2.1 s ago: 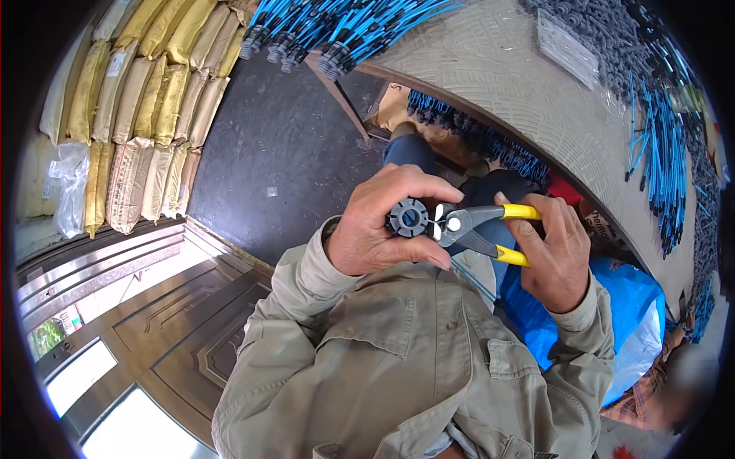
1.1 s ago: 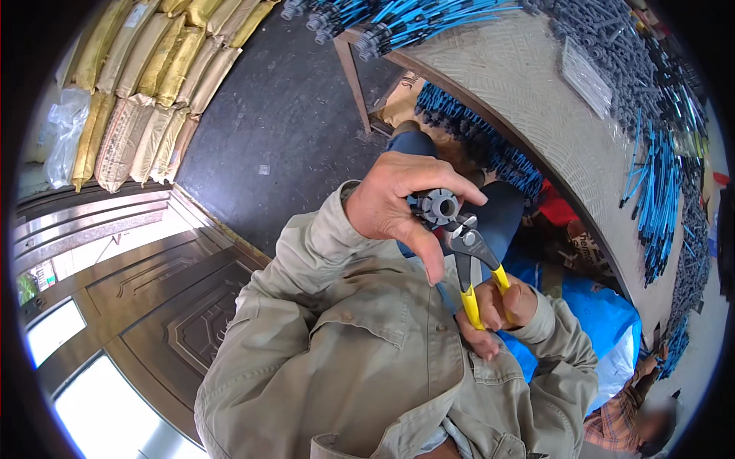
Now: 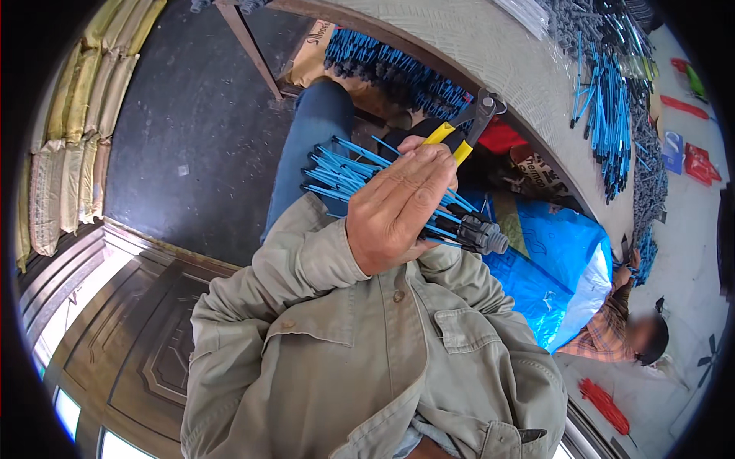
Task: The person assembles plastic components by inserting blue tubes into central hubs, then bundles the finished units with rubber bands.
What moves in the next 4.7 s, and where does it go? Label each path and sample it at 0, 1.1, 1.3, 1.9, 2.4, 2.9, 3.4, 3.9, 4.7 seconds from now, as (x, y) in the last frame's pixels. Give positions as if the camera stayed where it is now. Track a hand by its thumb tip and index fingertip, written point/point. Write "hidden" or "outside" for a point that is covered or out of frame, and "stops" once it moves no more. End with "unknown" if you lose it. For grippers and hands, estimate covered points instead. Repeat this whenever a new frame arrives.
yellow-handled cutting pliers: (463, 129) (551, 71) (552, 79) stops
bundle of blue ribs on a gray hub: (402, 201) (249, 163) (280, 140) (338, 116) (301, 160) (302, 169) (300, 185) (304, 202) (293, 177)
left hand: (440, 225)/(447, 163) (289, 187)/(248, 107) (323, 142)/(264, 78) (286, 129)/(310, 41) (184, 152)/(307, 74) (153, 125)/(271, 54) (166, 149)/(282, 74) (197, 169)/(287, 101) (355, 204)/(321, 135)
right hand: (438, 163)/(420, 154) (532, 89)/(544, 74) (331, 197)/(366, 96) (367, 117)/(348, 60) (391, 135)/(390, 100) (300, 136)/(299, 100) (303, 179)/(296, 145) (310, 193)/(326, 174) (329, 187)/(341, 160)

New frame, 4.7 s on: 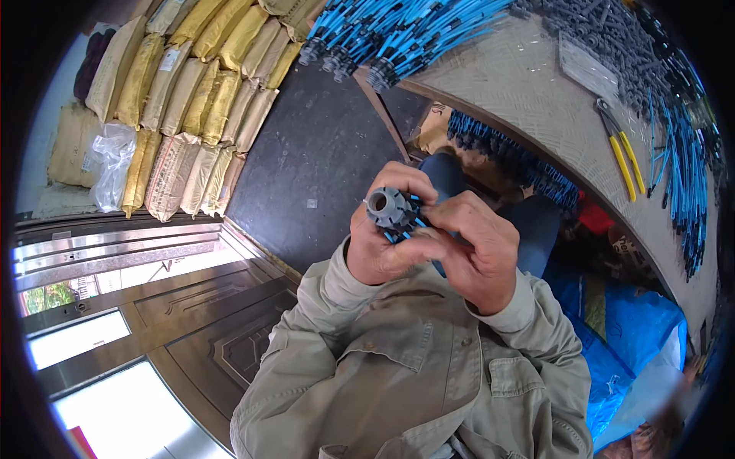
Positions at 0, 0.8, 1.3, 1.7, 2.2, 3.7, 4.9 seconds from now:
yellow-handled cutting pliers: (619, 146) (619, 146) (619, 146) (615, 140) (522, 244) (505, 200) (508, 221)
bundle of blue ribs on a gray hub: (402, 220) (452, 229) (434, 219) (433, 231) (432, 240) (421, 239) (417, 227)
left hand: (439, 245)/(424, 195) (457, 256)/(471, 176) (457, 272)/(473, 210) (468, 262)/(467, 224) (466, 251)/(457, 233) (450, 249)/(445, 228) (447, 240)/(441, 217)
right hand: (426, 233)/(435, 214) (460, 229)/(426, 208) (492, 188)/(490, 168) (618, 156)/(628, 158) (531, 259)/(529, 237) (458, 247)/(462, 232) (516, 204)/(512, 195)

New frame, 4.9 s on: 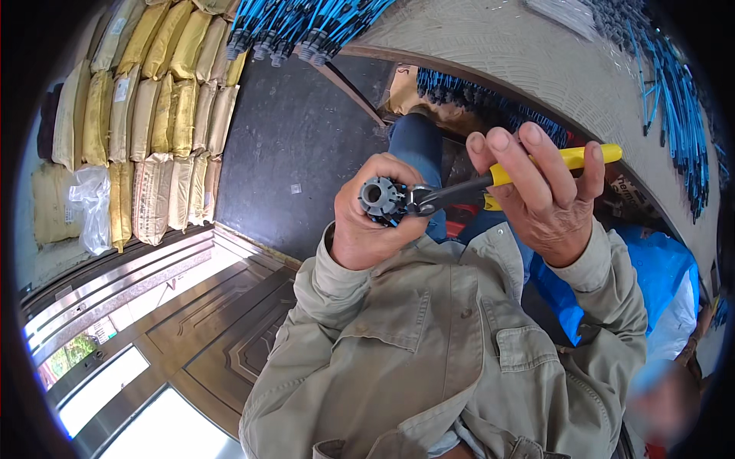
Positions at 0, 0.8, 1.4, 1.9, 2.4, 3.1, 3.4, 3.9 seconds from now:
yellow-handled cutting pliers: (488, 184) (485, 226) (499, 255) (494, 241) (490, 209) (478, 193) (487, 204) (477, 222)
bundle of blue ribs on a gray hub: (388, 203) (389, 217) (394, 227) (399, 218) (404, 214) (390, 197) (391, 202) (396, 210)
left hand: (425, 210)/(412, 187) (432, 244)/(421, 196) (422, 280)/(436, 207) (426, 280)/(433, 199) (448, 264)/(444, 193) (439, 236)/(421, 173) (433, 249)/(419, 180) (418, 264)/(407, 192)
right hand: (497, 159)/(490, 151) (513, 260)/(511, 222) (535, 299)/(491, 245) (538, 290)/(512, 222) (541, 236)/(523, 192) (520, 211)/(537, 194) (517, 224)/(531, 200) (493, 251)/(492, 226)

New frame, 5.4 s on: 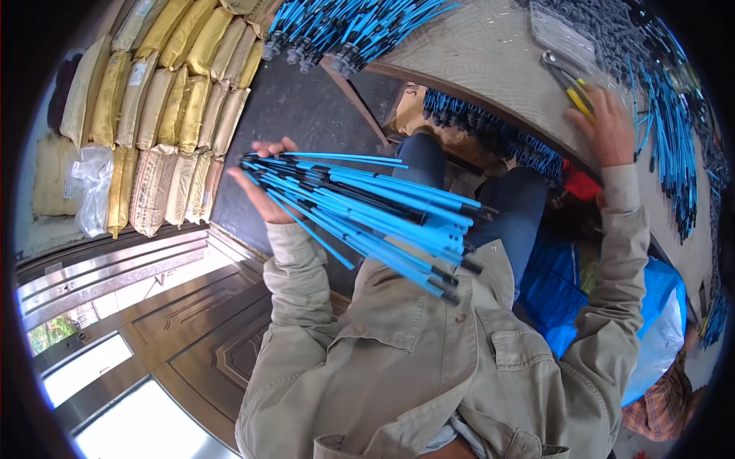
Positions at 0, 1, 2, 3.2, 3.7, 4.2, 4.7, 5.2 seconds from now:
bundle of blue ribs on a gray hub: (350, 207) (428, 190) (448, 270) (441, 220) (433, 210) (432, 222) (451, 263) (452, 256)
gray plastic slotted hub tube: hidden hidden hidden hidden hidden (562, 35) (454, 242) (453, 248)
left hand: (226, 176)/(261, 148) (400, 192)/(420, 169) (441, 269)/(430, 259) (420, 234)/(431, 214) (418, 221)/(433, 205) (420, 235)/(432, 222) (438, 265)/(437, 239) (443, 267)/(456, 237)
right hand: (563, 120)/(577, 86) (426, 195)/(432, 166) (452, 274)/(456, 260) (485, 222)/(472, 169) (598, 16)/(598, 13) (565, 58)/(564, 41) (484, 236)/(460, 223) (490, 255)/(477, 207)

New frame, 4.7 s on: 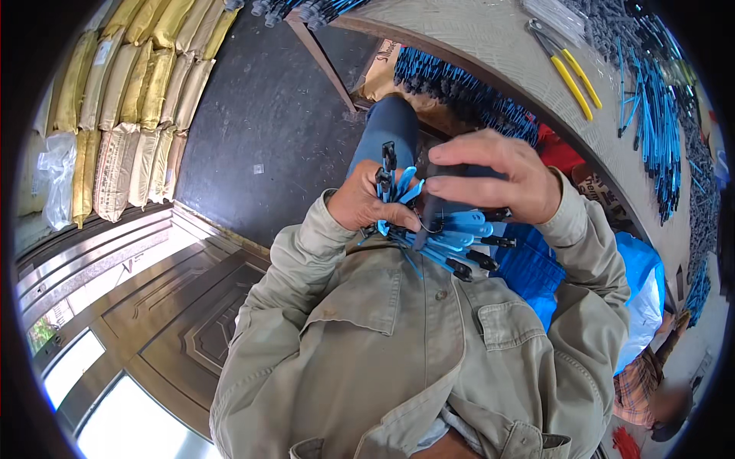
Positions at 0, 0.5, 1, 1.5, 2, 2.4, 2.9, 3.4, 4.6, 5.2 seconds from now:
bundle of blue ribs on a gray hub: (427, 227) (430, 220) (421, 232) (432, 236) (422, 237) (421, 238) (419, 225) (429, 233) (414, 253) (408, 261)
gray plastic slotted hub tube: (434, 201) (430, 210) (425, 220) (438, 227) (430, 225) (426, 222) (420, 207) (437, 219) (424, 246) (416, 252)
left hand: (413, 229)/(412, 201) (419, 231)/(435, 199) (417, 242)/(433, 212) (423, 241)/(439, 215) (407, 242)/(404, 216) (412, 239)/(405, 214) (409, 224)/(412, 192) (421, 237)/(437, 205) (395, 228)/(401, 230) (393, 255)/(393, 242)
right hand: (467, 196)/(443, 179) (472, 218)/(456, 168) (447, 242)/(428, 185) (453, 223)/(427, 193) (439, 221)/(426, 209) (442, 221)/(429, 209) (472, 229)/(446, 174) (427, 244)/(457, 187) (432, 262)/(436, 228) (424, 272)/(427, 241)

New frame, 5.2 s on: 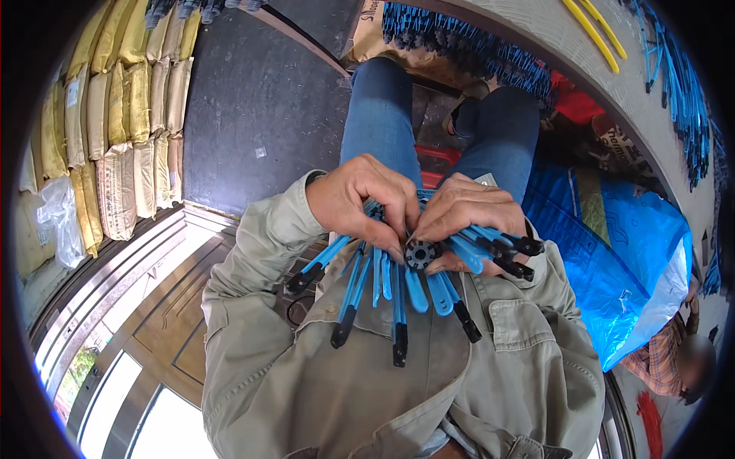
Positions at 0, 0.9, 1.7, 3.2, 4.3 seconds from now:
bundle of blue ribs on a gray hub: (411, 264) (419, 140) (430, 178) (398, 252) (413, 192)
gray plastic slotted hub tube: (420, 252) (422, 136) (432, 185) (398, 240) (400, 187)
left hand: (395, 257)/(393, 241) (326, 172)/(302, 124) (411, 204)/(420, 162) (408, 272)/(415, 226) (425, 200)/(418, 175)
right hand: (431, 274)/(430, 241) (425, 162)/(433, 126) (443, 220)/(455, 164) (418, 238)/(410, 228) (438, 183)/(445, 176)

